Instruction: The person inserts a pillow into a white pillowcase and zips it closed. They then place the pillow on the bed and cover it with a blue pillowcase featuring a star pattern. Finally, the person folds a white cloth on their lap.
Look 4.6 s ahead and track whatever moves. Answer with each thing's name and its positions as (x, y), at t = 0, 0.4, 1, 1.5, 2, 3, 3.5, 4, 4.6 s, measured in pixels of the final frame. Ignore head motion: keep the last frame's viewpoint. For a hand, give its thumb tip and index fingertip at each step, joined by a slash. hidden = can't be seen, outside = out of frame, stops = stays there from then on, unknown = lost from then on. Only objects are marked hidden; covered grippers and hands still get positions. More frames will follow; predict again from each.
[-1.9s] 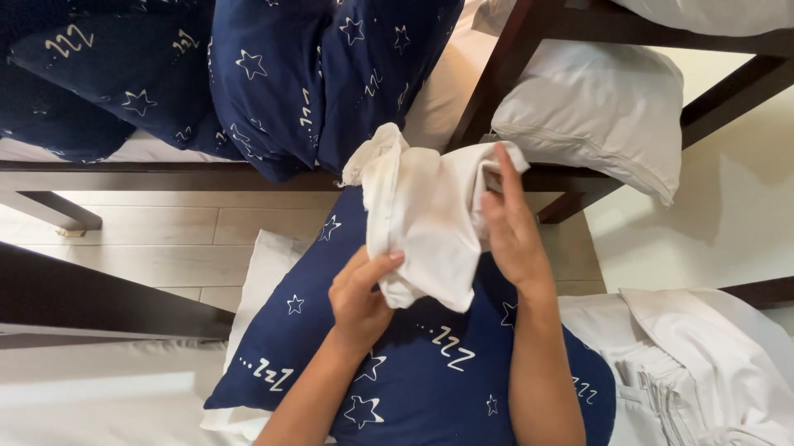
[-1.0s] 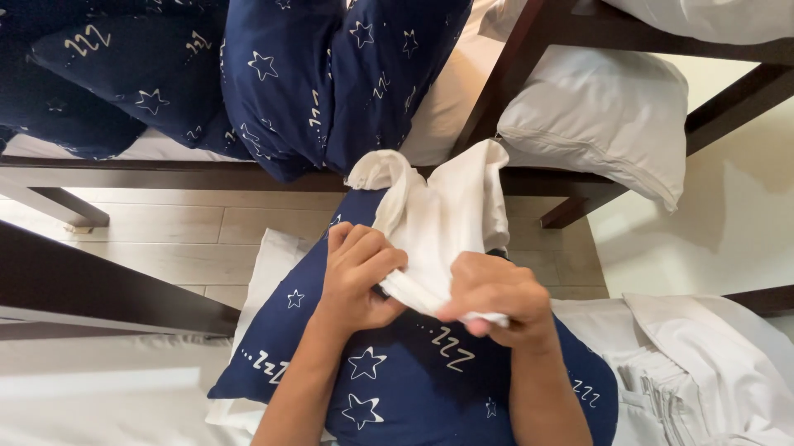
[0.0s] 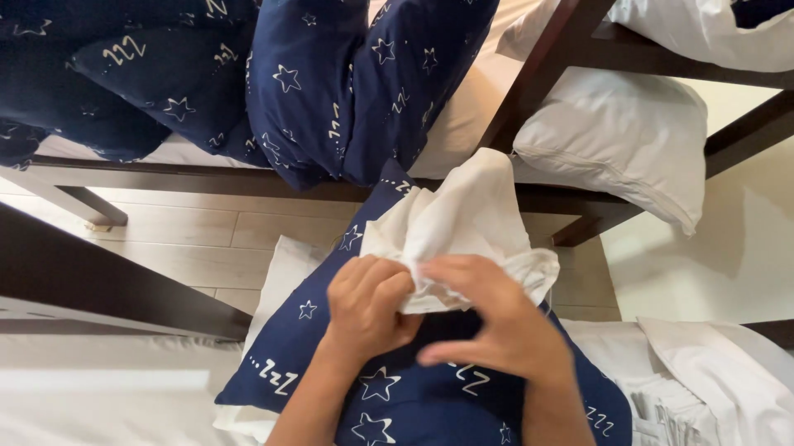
white pillowcase: (457, 232) (444, 228) (447, 228) (468, 222) (467, 222) (463, 221) (462, 222) (448, 225) (442, 223)
left hand: (420, 292)/(408, 278) (392, 258)/(374, 242) (391, 274)/(384, 243) (410, 276)/(409, 261) (409, 266)/(405, 252) (403, 263)/(396, 259) (411, 260)/(405, 248) (381, 250)/(380, 247) (365, 248)/(360, 244)
right hand: (424, 344)/(430, 264) (480, 284)/(479, 267) (491, 256)/(496, 239) (413, 280)/(418, 246) (423, 271)/(420, 252) (445, 261)/(438, 248) (437, 264)/(430, 248) (461, 251)/(454, 235) (484, 241)/(478, 226)

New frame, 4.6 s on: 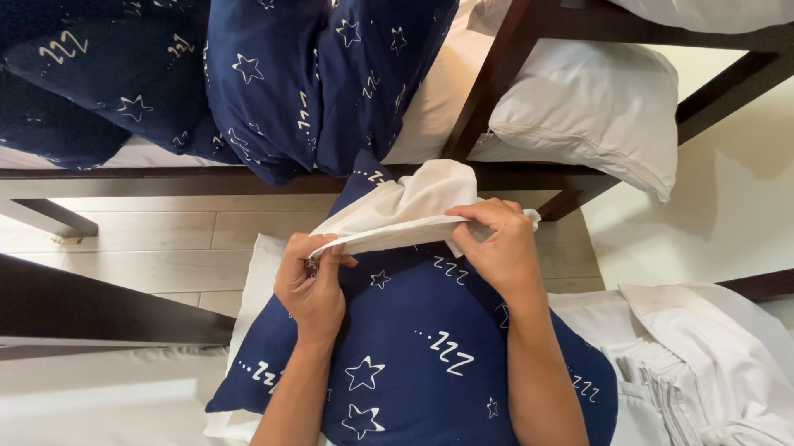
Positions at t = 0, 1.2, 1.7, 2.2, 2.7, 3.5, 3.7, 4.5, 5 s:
left hand: (340, 242)/(334, 238) (322, 225)/(280, 210) (414, 253)/(403, 245) (418, 259)/(412, 252) (405, 254)/(403, 244) (408, 245)/(403, 243) (408, 249)/(404, 243) (380, 236)/(382, 235) (397, 255)/(407, 234)
right hand: (459, 225)/(452, 211) (431, 238)/(428, 226) (416, 244)/(410, 239) (427, 230)/(427, 233) (415, 254)/(409, 238) (410, 265)/(411, 227) (407, 267)/(408, 229) (417, 256)/(417, 237) (418, 252)/(420, 236)

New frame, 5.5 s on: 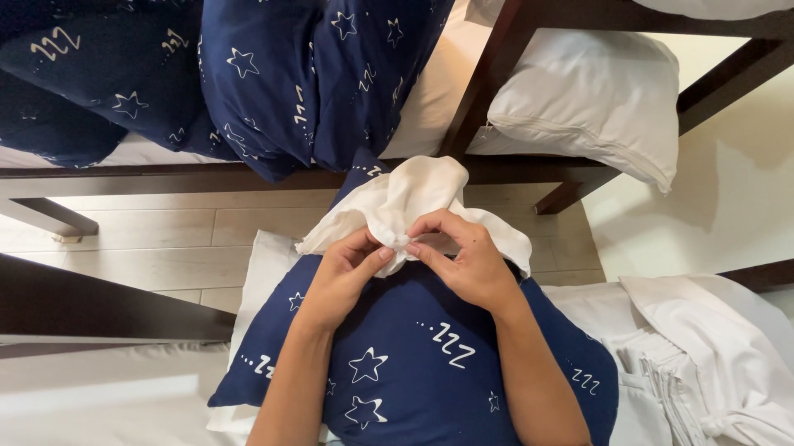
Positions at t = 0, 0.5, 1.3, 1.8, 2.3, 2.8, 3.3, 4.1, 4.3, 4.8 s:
white pillowcase: (409, 206) (390, 208) (405, 215) (379, 210) (346, 203) (366, 206) (362, 232) (370, 260) (363, 260) (402, 128)
left hand: (391, 251)/(402, 237) (341, 237)/(346, 244) (419, 299)/(372, 234) (388, 251)/(333, 208) (289, 234)/(198, 242) (383, 264)/(349, 222) (344, 298)/(337, 262) (298, 305)/(303, 269) (308, 310)/(298, 277) (318, 41)/(310, 31)
right hand: (410, 249)/(413, 236) (434, 248)/(439, 239) (401, 244)/(406, 230) (471, 222)/(473, 207) (498, 198)/(507, 186) (431, 230)/(415, 231) (424, 247)/(407, 237) (399, 342)/(389, 310) (397, 319)/(391, 284) (459, 65)/(457, 27)

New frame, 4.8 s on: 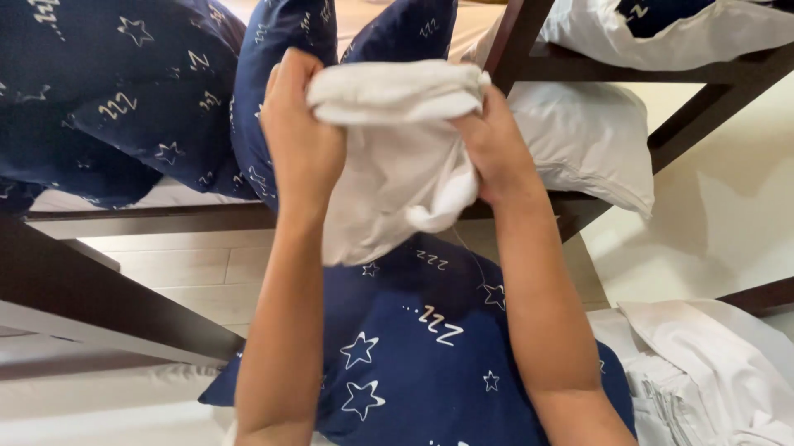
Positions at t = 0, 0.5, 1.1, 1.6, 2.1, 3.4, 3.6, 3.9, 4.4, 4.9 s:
white pillowcase: (395, 155) (414, 201) (418, 216) (412, 219) (386, 219) (403, 221) (375, 216) (400, 210) (386, 215) (393, 226)
left hand: (325, 87)/(318, 79) (371, 183)/(376, 165) (382, 203)/(375, 183) (378, 199)/(362, 183) (337, 179)/(322, 165) (360, 194)/(351, 181) (344, 185)/(333, 189) (344, 187)/(329, 194) (339, 188)/(336, 165) (353, 188)/(357, 173)
right hand: (441, 103)/(438, 73) (455, 183)/(452, 165) (472, 186)/(472, 162) (433, 204)/(443, 170) (439, 215)/(438, 182) (435, 204)/(457, 178) (400, 235)/(407, 203) (441, 209)/(463, 202) (406, 226)/(418, 188) (419, 228)/(412, 197)

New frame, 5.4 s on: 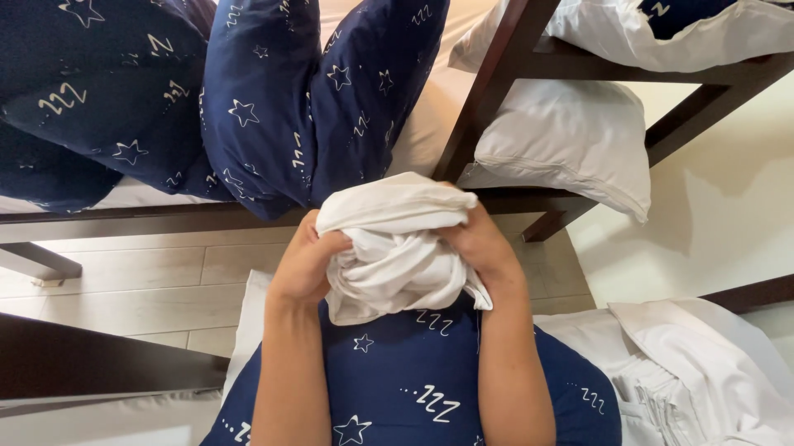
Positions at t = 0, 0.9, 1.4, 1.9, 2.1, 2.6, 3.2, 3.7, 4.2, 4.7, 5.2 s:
white pillowcase: (395, 245) (371, 216) (372, 223) (392, 220) (399, 230) (370, 223) (383, 232) (375, 231) (367, 230) (388, 237) (381, 233)
left hand: (353, 246)/(375, 223) (280, 188)/(321, 161) (352, 214)/(341, 170) (380, 224)/(365, 189) (376, 215)/(383, 205) (294, 204)/(315, 166) (389, 225)/(385, 197) (324, 193)/(348, 178) (324, 198)/(337, 173) (380, 227)/(381, 195) (342, 197)/(361, 183)
right hand: (430, 218)/(434, 183) (477, 176)/(450, 164) (447, 201)/(456, 173) (526, 170)/(514, 172) (521, 175)/(500, 172) (459, 181)/(459, 178) (422, 210)/(432, 194) (444, 206)/(454, 198) (418, 218)/(419, 198) (428, 207)/(424, 206) (453, 190)/(448, 195)

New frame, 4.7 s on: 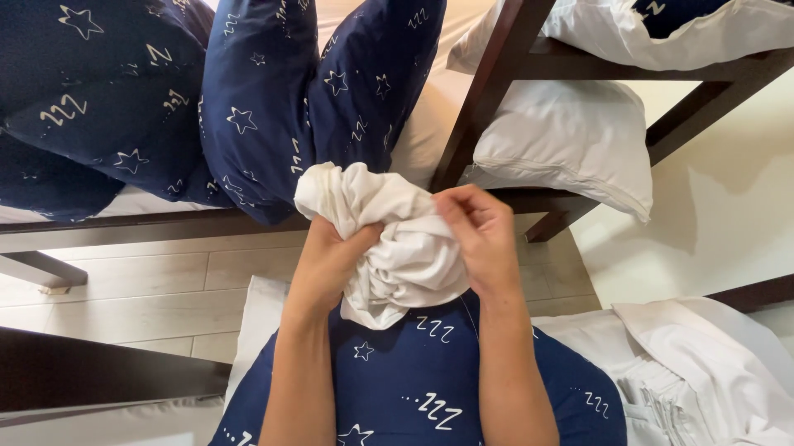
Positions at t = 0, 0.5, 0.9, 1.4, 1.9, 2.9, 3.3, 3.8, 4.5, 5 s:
left hand: (381, 228)/(382, 197) (343, 199)/(362, 185) (374, 228)/(379, 193) (358, 211)/(370, 191) (409, 243)/(401, 205) (382, 228)/(386, 192) (376, 232)/(381, 190) (395, 226)/(385, 191) (393, 234)/(399, 204) (390, 228)/(391, 196)
right hand: (430, 208)/(426, 207) (454, 191)/(449, 196) (420, 220)/(421, 223) (456, 187)/(445, 196) (429, 206)/(423, 211) (447, 185)/(438, 198) (456, 190)/(475, 186) (411, 223)/(421, 223) stops

